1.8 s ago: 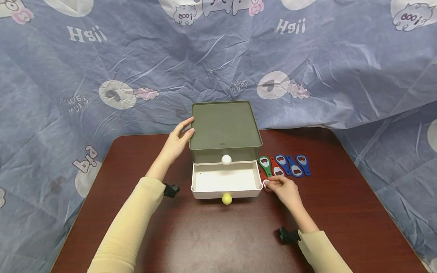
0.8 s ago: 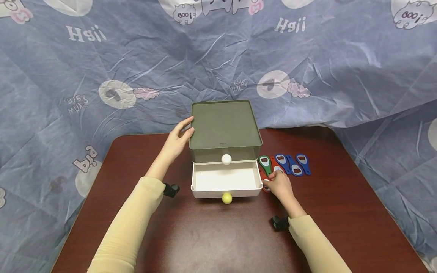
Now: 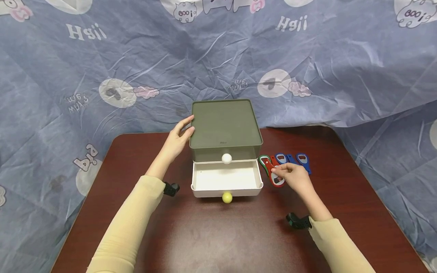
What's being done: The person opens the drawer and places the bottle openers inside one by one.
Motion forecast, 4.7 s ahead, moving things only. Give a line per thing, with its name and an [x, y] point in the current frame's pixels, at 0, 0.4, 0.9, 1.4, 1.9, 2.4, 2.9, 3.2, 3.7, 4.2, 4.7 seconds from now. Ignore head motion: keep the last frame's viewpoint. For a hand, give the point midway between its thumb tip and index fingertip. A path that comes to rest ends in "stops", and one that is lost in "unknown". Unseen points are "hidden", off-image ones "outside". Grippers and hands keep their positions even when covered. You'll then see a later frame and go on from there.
red bottle opener: [273, 173] [265, 168] [234, 180] stops
right hand: [279, 171] [270, 166] [240, 180] [237, 183] [243, 174] [289, 153] [304, 162] [302, 164] [301, 165] [305, 165] [297, 155]

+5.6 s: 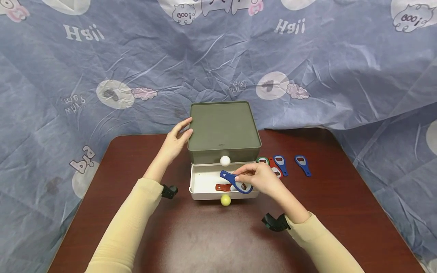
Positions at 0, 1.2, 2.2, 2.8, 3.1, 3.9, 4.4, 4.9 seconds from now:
blue bottle opener: [236, 182] [224, 187] [222, 184] stops
blue bottle opener: [281, 165] [281, 165] [281, 165] [281, 165] [281, 164] [281, 165] [281, 160] [256, 170]
right hand: [240, 178] [229, 183] [286, 154] [290, 164] [289, 165] [288, 169] [287, 164] [265, 174]

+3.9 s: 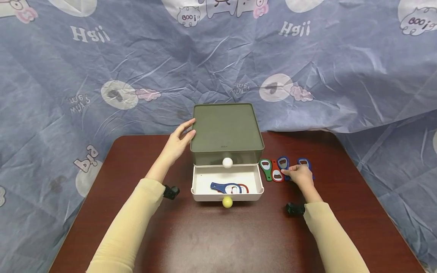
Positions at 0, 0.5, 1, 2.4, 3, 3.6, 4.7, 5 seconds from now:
blue bottle opener: [284, 168] [284, 163] [259, 173] [230, 180] [230, 177] [230, 177] [230, 177] hidden
white drawer with yellow knob: [227, 185] [227, 185] [227, 185] [227, 185] [227, 185] [227, 185] [227, 175] [227, 171]
right hand: [291, 172] [290, 167] [267, 177] [239, 181] [236, 185] [231, 216] [228, 189] [228, 179]

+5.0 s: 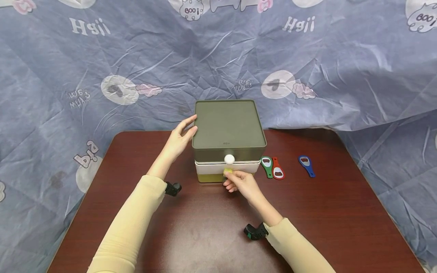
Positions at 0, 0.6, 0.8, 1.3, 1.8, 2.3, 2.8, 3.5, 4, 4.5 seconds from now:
yellow-green drawer with dark knob: [220, 178] [220, 178] [220, 178] [226, 177] [227, 177] [226, 183] [227, 189] stops
right hand: [229, 176] [229, 183] [230, 189] [229, 186] [229, 185] [230, 193] [230, 205] [230, 208] [251, 201] [283, 165]

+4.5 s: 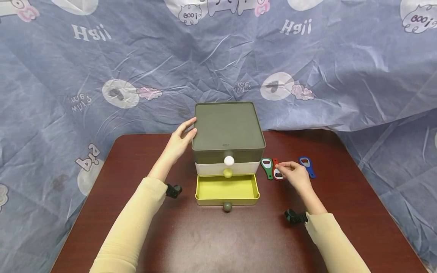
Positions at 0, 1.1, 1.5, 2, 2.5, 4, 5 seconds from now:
red bottle opener: [277, 170] [277, 170] [275, 172] [260, 175] [238, 187] [234, 195] [234, 195]
right hand: [283, 166] [282, 168] [280, 168] [266, 174] [243, 187] [266, 171] [274, 165]

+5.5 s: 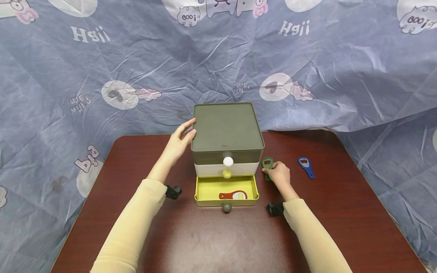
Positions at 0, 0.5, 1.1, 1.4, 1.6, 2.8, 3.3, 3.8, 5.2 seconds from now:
green bottle opener: [268, 168] [268, 168] [258, 175] [243, 183] [234, 188] [230, 192] stops
blue bottle opener: [307, 168] [307, 168] [307, 168] [307, 168] [307, 168] [307, 168] [307, 168] [304, 164] [293, 170]
right hand: [273, 170] [272, 171] [262, 180] [245, 187] [239, 191] [248, 183] [283, 163] [311, 162] [299, 174]

